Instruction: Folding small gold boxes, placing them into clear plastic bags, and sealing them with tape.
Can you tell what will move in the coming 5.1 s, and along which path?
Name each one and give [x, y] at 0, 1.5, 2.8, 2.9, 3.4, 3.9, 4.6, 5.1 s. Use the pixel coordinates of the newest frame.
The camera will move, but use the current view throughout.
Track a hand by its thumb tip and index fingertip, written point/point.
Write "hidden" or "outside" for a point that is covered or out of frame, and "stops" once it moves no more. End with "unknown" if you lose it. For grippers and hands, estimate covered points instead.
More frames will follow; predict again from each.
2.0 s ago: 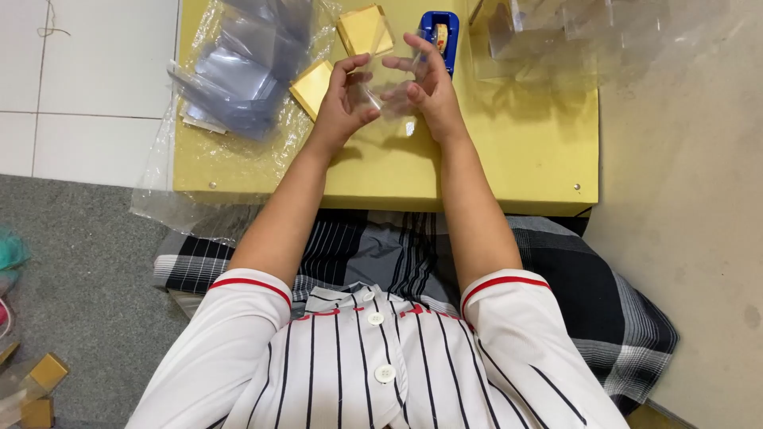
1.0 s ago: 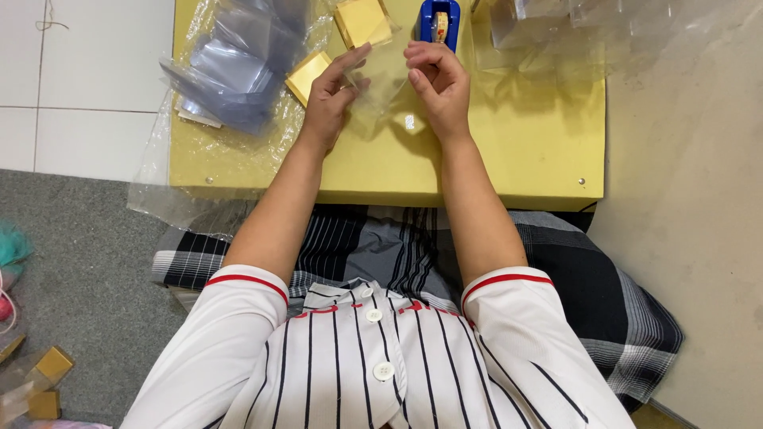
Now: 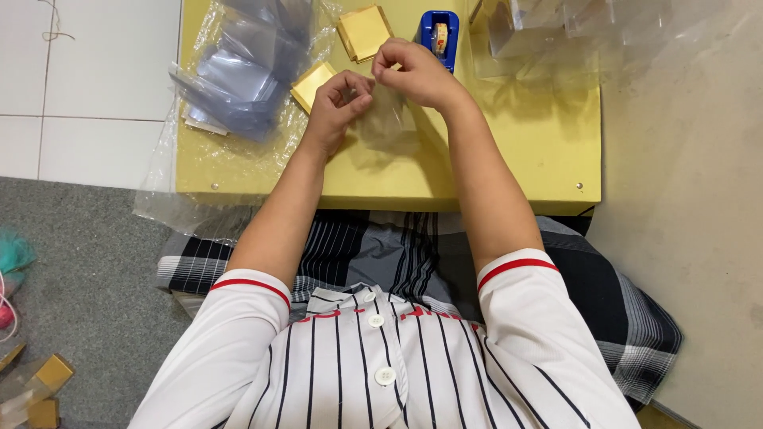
clear plastic box sleeve: [386, 113] [379, 91] [382, 90] [383, 89] [381, 95] [379, 85] stops
left hand: [373, 102]/[362, 98] [352, 84]/[328, 56] [363, 78]/[347, 44] [362, 80]/[346, 48] [367, 89]/[348, 57] [357, 85]/[352, 66] [357, 76]/[342, 63] [365, 81]/[353, 71]
right hand: [381, 76]/[382, 79] [418, 80]/[410, 64] [410, 79]/[399, 60] [404, 80]/[398, 63] [401, 83]/[399, 77] [402, 83]/[401, 61] [397, 73]/[392, 57] [401, 72]/[396, 56]

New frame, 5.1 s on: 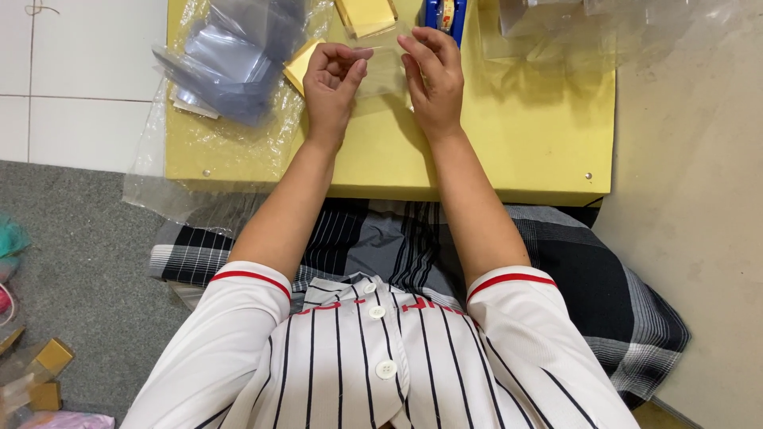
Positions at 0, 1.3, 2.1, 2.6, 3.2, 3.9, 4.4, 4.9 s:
left hand: [365, 66]/[353, 55] [370, 72]/[367, 62] [355, 59]/[354, 55] [347, 61]/[344, 54] [360, 66]/[359, 61] [363, 65]/[340, 57] [357, 63]/[334, 60] [351, 58]/[333, 53]
right hand: [403, 56]/[398, 38] [404, 62]/[404, 53] [407, 59]/[406, 49] [411, 61]/[416, 33] [403, 67]/[396, 40] [403, 64]/[394, 53] [401, 64]/[390, 40] [402, 61]/[396, 47]

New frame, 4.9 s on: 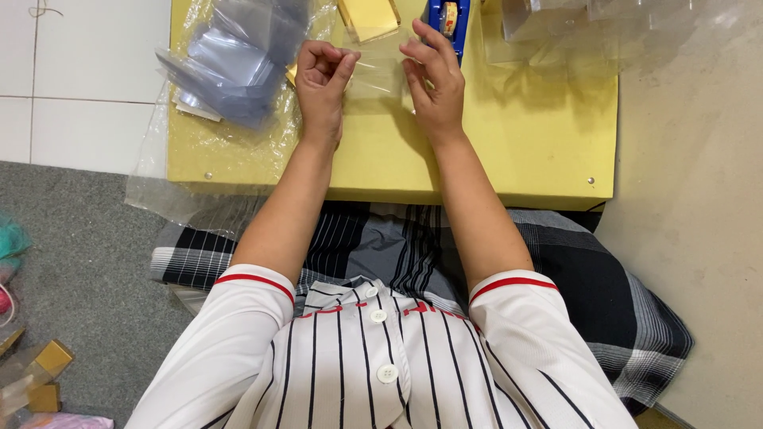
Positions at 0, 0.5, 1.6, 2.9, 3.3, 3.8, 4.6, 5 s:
left hand: [354, 60]/[336, 55] [358, 65]/[340, 60] [354, 64]/[336, 53] [357, 71]/[356, 64] [359, 77]/[359, 72] stops
right hand: [405, 63]/[399, 49] [403, 63]/[406, 53] [403, 61]/[400, 39] [398, 67]/[393, 49] [392, 68]/[372, 58] [385, 72]/[373, 56] stops

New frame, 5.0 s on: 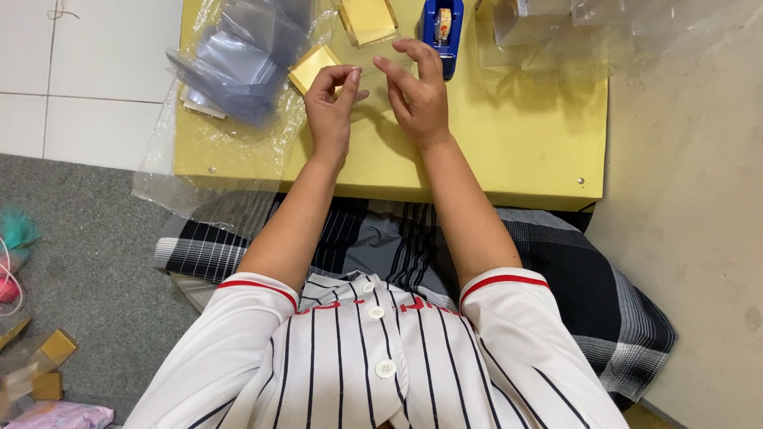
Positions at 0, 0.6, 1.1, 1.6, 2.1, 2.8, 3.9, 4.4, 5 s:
clear plastic box sleeve: [374, 76] [372, 77] [385, 79] stops
strip of clear tape: hidden hidden hidden [449, 45] [448, 50] [445, 59] [441, 71] [432, 70] [428, 71]
left hand: [358, 75]/[359, 71] [337, 60]/[337, 60] [350, 67]/[347, 69] [359, 73]/[356, 72] stops
right hand: [388, 77]/[374, 59] [469, 54]/[467, 37] [457, 50]/[451, 58] [458, 43]/[452, 54] [453, 57]/[447, 59] [450, 69]/[445, 74] [444, 77]/[447, 84] [430, 70]/[481, 36] [428, 73]/[487, 34]

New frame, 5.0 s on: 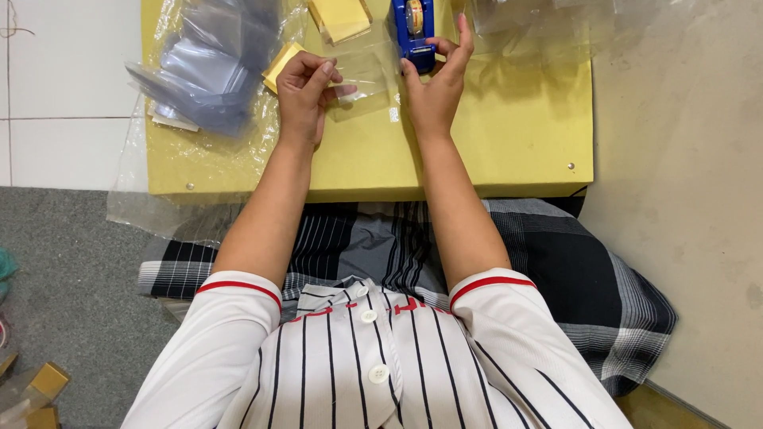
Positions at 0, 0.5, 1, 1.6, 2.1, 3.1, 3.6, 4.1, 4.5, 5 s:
clear plastic box sleeve: [362, 79] [360, 78] [354, 67] [347, 65] [347, 64] [352, 63] [353, 66] [352, 64] [355, 66] [359, 69]
strip of clear tape: [405, 62] [413, 58] [352, 53] [343, 52] [341, 52] [343, 57] hidden hidden hidden hidden
left hand: [330, 65]/[329, 67] [330, 63]/[329, 64] [334, 63]/[333, 63] [334, 61]/[333, 63] [336, 61]/[336, 63] [338, 65]/[338, 65] [342, 69]/[343, 64] [314, 57]/[318, 53] [329, 62]/[327, 56] [338, 72]/[347, 51]
right hand: [406, 64]/[461, 19] [413, 61]/[463, 18] [355, 53]/[359, 59] [346, 53]/[346, 56] [346, 55]/[343, 57] [346, 58]/[351, 59] [346, 63]/[343, 49] [379, 52]/[398, 7] [376, 56]/[379, 25] [379, 61]/[374, 35]

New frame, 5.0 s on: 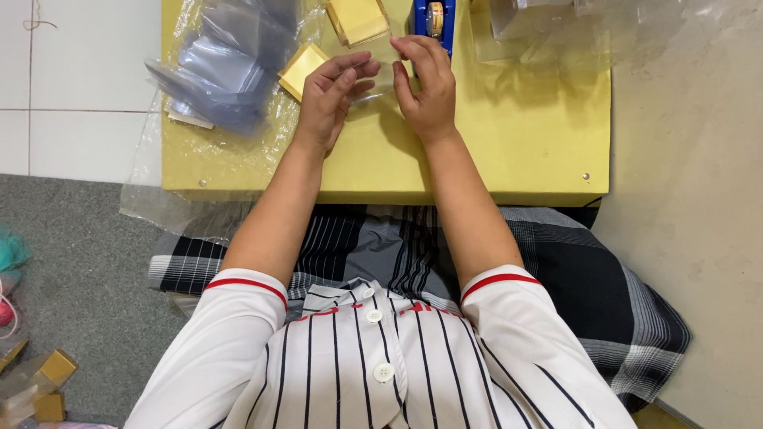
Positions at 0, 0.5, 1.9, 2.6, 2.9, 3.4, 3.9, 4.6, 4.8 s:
strip of clear tape: hidden hidden [437, 44] [439, 50] [439, 56] [437, 63] [435, 65] [438, 64] [435, 58]
left hand: [356, 76]/[365, 56] [358, 78]/[365, 68] [354, 76]/[356, 73] stops
right hand: [396, 66]/[393, 40] [393, 64]/[391, 52] [445, 43]/[440, 53] [446, 53]/[441, 56] [443, 61]/[439, 66] [440, 63]/[437, 71] [435, 72]/[437, 77] [439, 68]/[438, 75] [427, 67]/[427, 72]

